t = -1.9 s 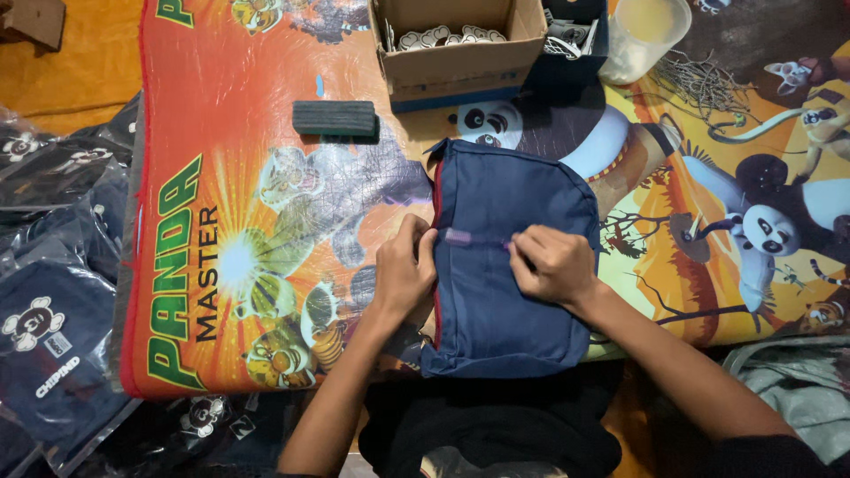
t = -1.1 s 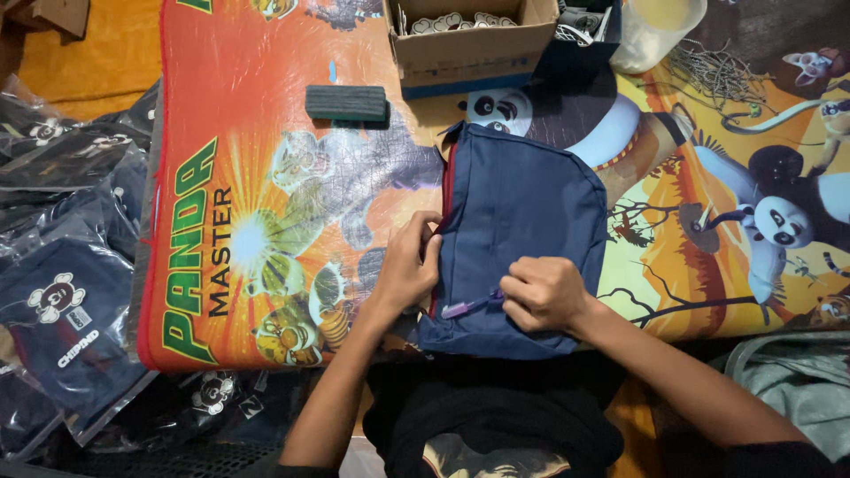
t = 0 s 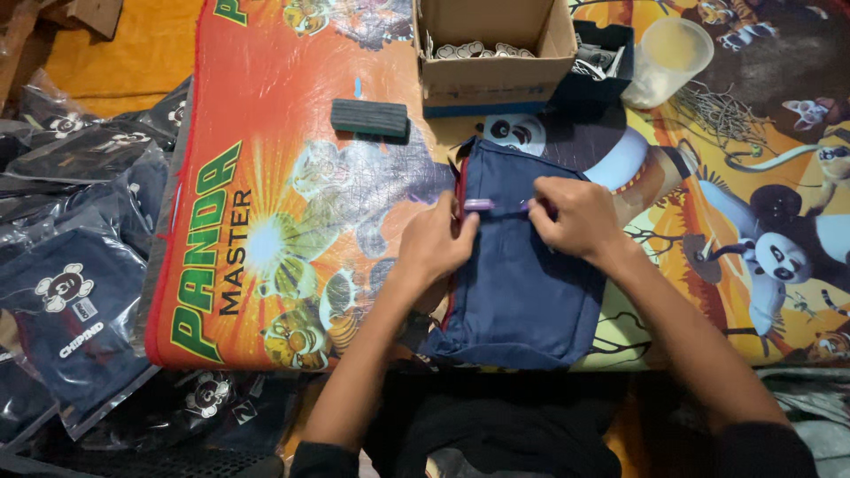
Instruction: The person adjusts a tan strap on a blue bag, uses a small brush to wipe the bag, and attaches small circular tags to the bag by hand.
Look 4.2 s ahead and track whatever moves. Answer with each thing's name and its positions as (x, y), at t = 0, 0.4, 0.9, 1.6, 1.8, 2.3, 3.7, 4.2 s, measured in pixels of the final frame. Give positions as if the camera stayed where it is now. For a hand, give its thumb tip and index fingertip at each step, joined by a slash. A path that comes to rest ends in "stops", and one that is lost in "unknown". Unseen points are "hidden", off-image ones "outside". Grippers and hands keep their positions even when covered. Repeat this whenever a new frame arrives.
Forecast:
navy blue bag with red zippers: (523, 256) (522, 255) (531, 262) stops
purple toothbrush: (511, 206) (528, 156) (592, 196) (626, 219) (639, 275) (585, 295) (648, 275) (613, 249)
left hand: (476, 221)/(457, 215) (466, 211)/(457, 212) (498, 229)/(513, 199) (543, 266)/(557, 225) stops
right hand: (531, 201)/(547, 208) (545, 167)/(553, 167) (615, 204)/(619, 199) (644, 239)/(645, 230) (667, 295)/(671, 296) (585, 315)/(608, 323) (627, 288)/(626, 302) (595, 274)/(617, 277)

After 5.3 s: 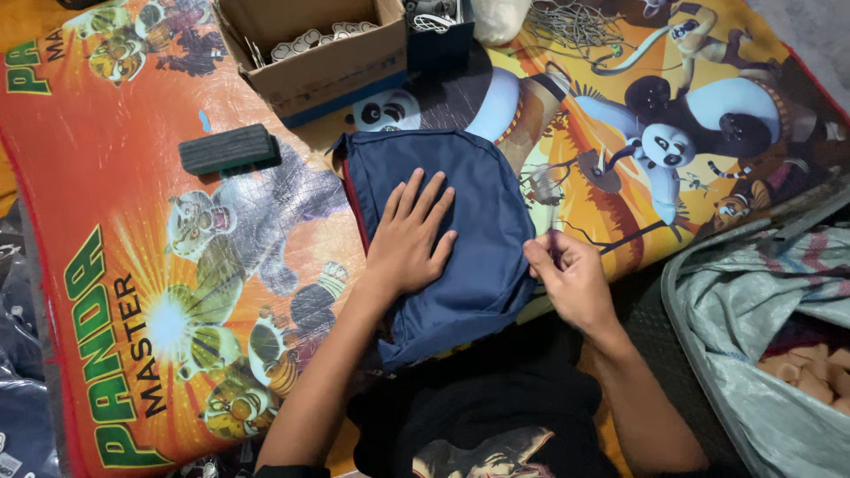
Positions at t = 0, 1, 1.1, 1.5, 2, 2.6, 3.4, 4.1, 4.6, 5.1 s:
navy blue bag with red zippers: (441, 244) (433, 236) (430, 236) (431, 232) (437, 231) (434, 243) (431, 238) (424, 233) stops
purple toothbrush: (549, 228) (543, 216) (548, 231) (526, 272) (516, 257) (505, 247) (518, 210) (533, 252) (532, 217) (573, 299)
left hand: (454, 236)/(453, 191) (518, 302)/(494, 283) (513, 293)/(495, 291) (504, 289)/(490, 288) (504, 322)/(477, 304) (488, 338)/(477, 311) (514, 319)/(488, 300) (481, 301)/(489, 244) (451, 295)/(449, 238) (490, 290)/(469, 268)
right hand: (525, 241)/(526, 259) (524, 240)/(520, 253) (520, 255)/(526, 249) (506, 304)/(526, 291) (524, 262)/(516, 250) (528, 254)/(508, 231) (533, 236)/(531, 213) (560, 262)/(566, 254) (552, 228)/(558, 226) (603, 308)/(609, 307)

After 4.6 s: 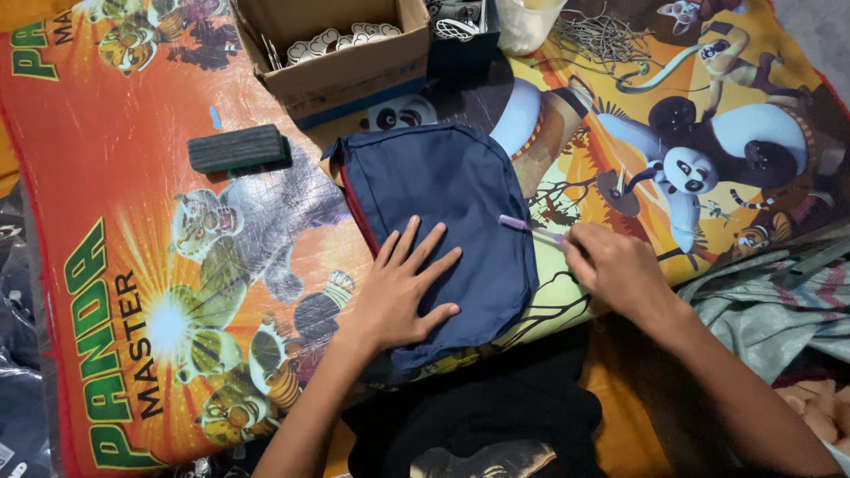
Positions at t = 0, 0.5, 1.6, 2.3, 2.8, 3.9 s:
navy blue bag with red zippers: (438, 242) (436, 240) (435, 240) (437, 246) (434, 253) (365, 256)
purple toothbrush: (546, 235) (583, 323) (581, 184) (473, 341) (454, 293) (406, 166)
left hand: (458, 312)/(460, 253) (499, 310)/(479, 286) (507, 330)/(502, 310) (393, 298)/(392, 253) (359, 298)/(370, 246) (340, 318)/(343, 290)
right hand: (566, 249)/(572, 246) (613, 334)/(620, 335) (601, 196)/(611, 188) (500, 345)/(496, 341) (484, 296)/(484, 286) (417, 218)/(409, 229)

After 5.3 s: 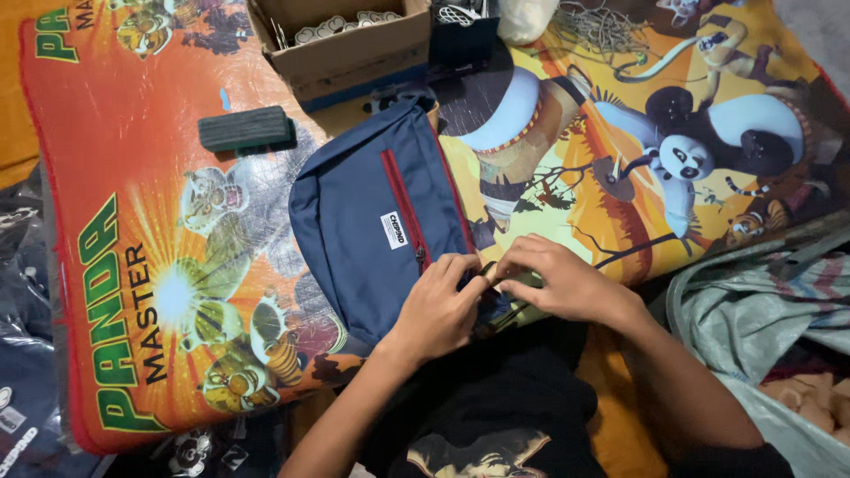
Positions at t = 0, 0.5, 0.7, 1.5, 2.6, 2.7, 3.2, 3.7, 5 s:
left hand: (477, 295)/(486, 283) (471, 294)/(468, 302) (473, 294)/(478, 277) (475, 302)/(491, 278) (479, 302)/(489, 283) (480, 302)/(493, 281) (478, 301)/(494, 282) (479, 302)/(494, 280) (499, 324)/(503, 284)
right hand: (500, 289)/(502, 279) (502, 293)/(495, 280) (499, 289)/(488, 278) (508, 290)/(513, 290) (500, 289)/(504, 286) (509, 283)/(513, 284) (494, 277)/(499, 278) (505, 302)/(511, 287) (518, 274)/(515, 270)

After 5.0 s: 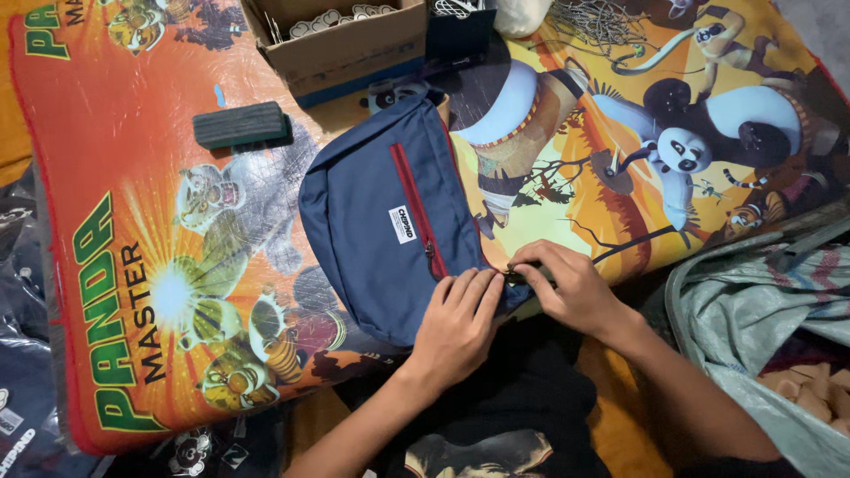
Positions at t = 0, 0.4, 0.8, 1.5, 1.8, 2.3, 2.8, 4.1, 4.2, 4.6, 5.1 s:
round brown and white crossbones tag: hidden hidden hidden hidden hidden hidden hidden (322, 9) outside outside (451, 197)
small metal ball chain: hidden hidden hidden hidden hidden hidden outside hidden hidden hidden (483, 202)
left hand: (498, 318)/(502, 277) (489, 311)/(506, 276) (487, 313)/(502, 282) (443, 190)/(449, 182) (410, 135)/(419, 131) (412, 145)/(418, 137) (404, 138)/(409, 139) (397, 144)/(399, 141) (399, 147)/(400, 145) (404, 158)/(405, 156) (449, 193)/(438, 190)
right hand: (517, 267)/(514, 263) (526, 275)/(527, 275) (529, 263)/(528, 263) (500, 138)/(505, 133) (500, 57)/(506, 52) (545, 54)/(551, 38) outside outside outside outside (489, 206)/(482, 200)

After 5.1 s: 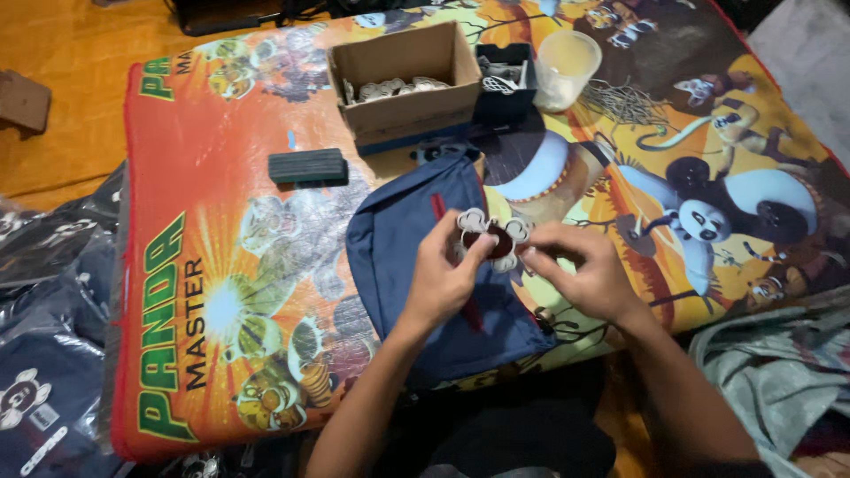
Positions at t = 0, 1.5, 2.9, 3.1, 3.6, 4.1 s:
round brown and white crossbones tag: (494, 240) (542, 313) (527, 317) (526, 319) (522, 320) (516, 319)
small metal ball chain: (523, 247) (556, 303) (542, 308) (543, 309) (537, 310) (528, 313)
left hand: (493, 236)/(483, 233) (549, 303)/(558, 261) (531, 308)/(542, 268) (529, 308)/(539, 269) (524, 309)/(535, 272) (516, 312)/(525, 274)
right hand: (528, 251)/(523, 245) (558, 305)/(552, 302) (542, 306)/(537, 303) (542, 312)/(537, 309) (544, 310)/(533, 310) (533, 319)/(528, 305)

